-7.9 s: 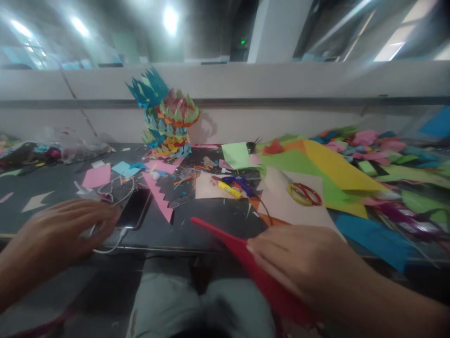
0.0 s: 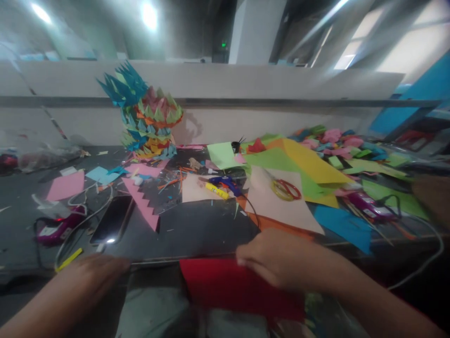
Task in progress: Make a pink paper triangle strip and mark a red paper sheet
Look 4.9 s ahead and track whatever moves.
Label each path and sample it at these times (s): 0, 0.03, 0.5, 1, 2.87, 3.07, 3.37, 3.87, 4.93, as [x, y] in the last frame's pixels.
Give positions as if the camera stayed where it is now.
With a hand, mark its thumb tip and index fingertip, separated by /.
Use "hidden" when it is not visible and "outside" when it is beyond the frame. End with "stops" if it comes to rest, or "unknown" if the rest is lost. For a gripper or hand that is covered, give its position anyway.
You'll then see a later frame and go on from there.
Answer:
red paper sheet: [232, 286] [225, 282] [186, 299] [142, 241] [165, 228] [167, 238] [164, 250] stops
red paper sheet with fold: hidden hidden hidden hidden [228, 225] [236, 218] [203, 213] [197, 233] [198, 235]
left hand: [130, 270]/[134, 272] [134, 272]/[140, 267] [182, 276]/[169, 296] [117, 235]/[113, 236] [143, 229]/[144, 232] [145, 224]/[136, 212] [178, 214]/[176, 215] [171, 217]/[178, 212] [173, 258]/[180, 222]
right hand: [241, 260]/[246, 271] [236, 264]/[242, 274] [209, 281]/[212, 285] [250, 232]/[246, 243] [246, 223]/[248, 220] [257, 219]/[259, 215] [223, 211]/[220, 204] [211, 220]/[202, 216] [212, 224]/[200, 226]

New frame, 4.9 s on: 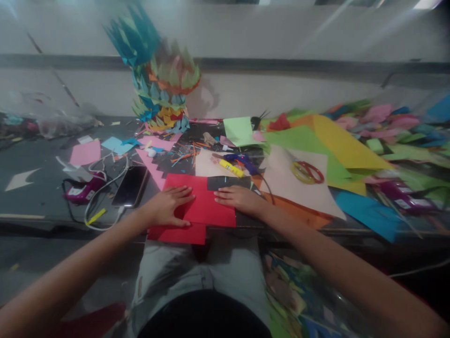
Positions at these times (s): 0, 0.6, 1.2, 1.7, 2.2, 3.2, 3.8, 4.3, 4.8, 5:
red paper sheet: [181, 210] [181, 210] [181, 210] [181, 210] [181, 210] [181, 210] [181, 210] [180, 205] [185, 207] [187, 200]
red paper sheet with fold: [211, 209] [211, 209] [213, 210] [218, 212] [222, 211] [211, 208] [211, 208] [213, 205] [226, 194] [257, 179]
left hand: [188, 226]/[194, 196] [195, 206]/[195, 197] [195, 205]/[199, 193] [196, 209]/[199, 192] [195, 210]/[194, 190] [191, 202]/[195, 193] [189, 220]/[191, 208] [165, 204]/[163, 193] [168, 196]/[169, 197] [170, 188]/[176, 188]
right hand: [226, 200]/[214, 201] [223, 202]/[214, 204] [211, 195]/[204, 195] [225, 200]/[216, 192] [236, 203]/[229, 194] [214, 195]/[206, 189] [203, 192]/[200, 183] [222, 201]/[222, 181] [244, 190]/[242, 191] [279, 183]/[275, 181]

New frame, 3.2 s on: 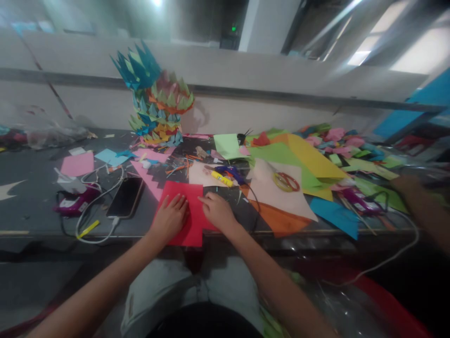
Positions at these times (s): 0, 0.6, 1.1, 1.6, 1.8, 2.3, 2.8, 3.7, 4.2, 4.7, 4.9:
red paper sheet: [184, 216] [184, 216] [178, 212] [185, 213] [190, 204] [197, 186] [194, 189] [207, 193] [203, 199] [193, 204] [197, 199]
red paper sheet with fold: [206, 216] [206, 216] [206, 213] [219, 203] [244, 188] [255, 183] [268, 176] [231, 191] [225, 200] stops
left hand: [186, 212]/[189, 202] [184, 229]/[185, 218] [160, 214]/[158, 204] [165, 206]/[165, 207] [169, 197]/[173, 197] [178, 189]/[186, 191] [179, 188]/[187, 191] [195, 190]/[197, 192] [189, 192]/[188, 186] [187, 200]/[187, 199] [183, 198]/[183, 197]
right hand: [207, 204]/[199, 199] [197, 201]/[194, 194] [214, 210]/[214, 191] [234, 198]/[232, 199] [262, 192]/[259, 190] unknown

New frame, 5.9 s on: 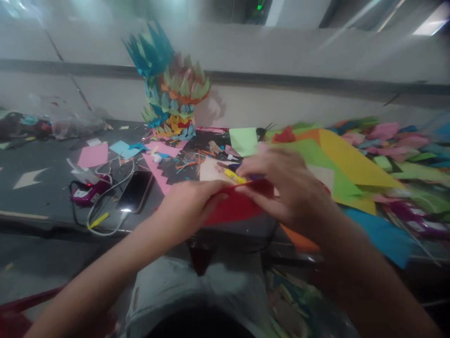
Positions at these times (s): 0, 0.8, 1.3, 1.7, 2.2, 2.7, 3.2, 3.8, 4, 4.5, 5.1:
red paper sheet: [232, 206] [235, 219] [233, 221] [233, 222] [233, 227] [211, 253] [224, 313] [214, 266] [176, 247] [207, 222] [214, 225]
red paper sheet with fold: [248, 213] [264, 214] [262, 214] [264, 216] hidden hidden hidden hidden hidden hidden hidden
left hand: [221, 197]/[228, 189] [207, 215]/[208, 215] [206, 218]/[207, 217] [207, 218]/[209, 218] [208, 221]/[212, 227] [204, 245]/[210, 251] [201, 304]/[192, 313] [203, 267]/[208, 276] [170, 235]/[172, 247] [194, 205]/[186, 188] [204, 210]/[201, 193]
right hand: [250, 186]/[243, 176] [270, 209]/[264, 208] [268, 210]/[261, 205] [268, 209]/[263, 209] [286, 206]/[288, 196] [228, 239]/[230, 246] [253, 299]/[265, 320] [235, 265]/[240, 275] [266, 216]/[263, 222] [210, 217]/[206, 208] [215, 217]/[210, 209]

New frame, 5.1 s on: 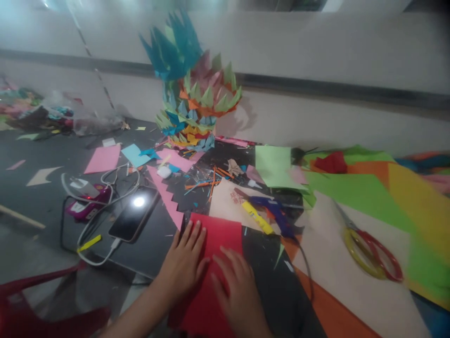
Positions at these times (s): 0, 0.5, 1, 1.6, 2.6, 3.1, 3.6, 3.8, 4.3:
pink zigzag paper strip: [166, 196] [166, 196] [157, 177] stops
blue glue gun: [271, 211] [271, 211] [271, 211] [271, 211] [287, 202] [366, 208] [370, 190] [300, 206] [309, 215]
yellow glue stick tube: [257, 218] [257, 218] [257, 218] [257, 218] [257, 218] [266, 227] [290, 204] [304, 227] [304, 227]
thin pencil: [244, 195] [244, 195] [244, 195] [244, 195] [244, 195] [244, 195] [244, 195] [263, 208] [239, 221]
left hand: [206, 256]/[206, 230] [206, 254]/[209, 229] [186, 210]/[194, 206] [184, 202]/[185, 197] [210, 256]/[221, 255] [249, 212]/[257, 212] [289, 208]/[274, 200] [260, 204]/[254, 201] [223, 217]/[227, 217]
right hand: [218, 274]/[214, 257] [220, 280]/[219, 256] [218, 285]/[218, 258] [217, 282]/[219, 257] [291, 214]/[288, 217] [365, 224]/[352, 227] [365, 210]/[362, 211] [311, 222]/[307, 218] [315, 233]/[318, 229]

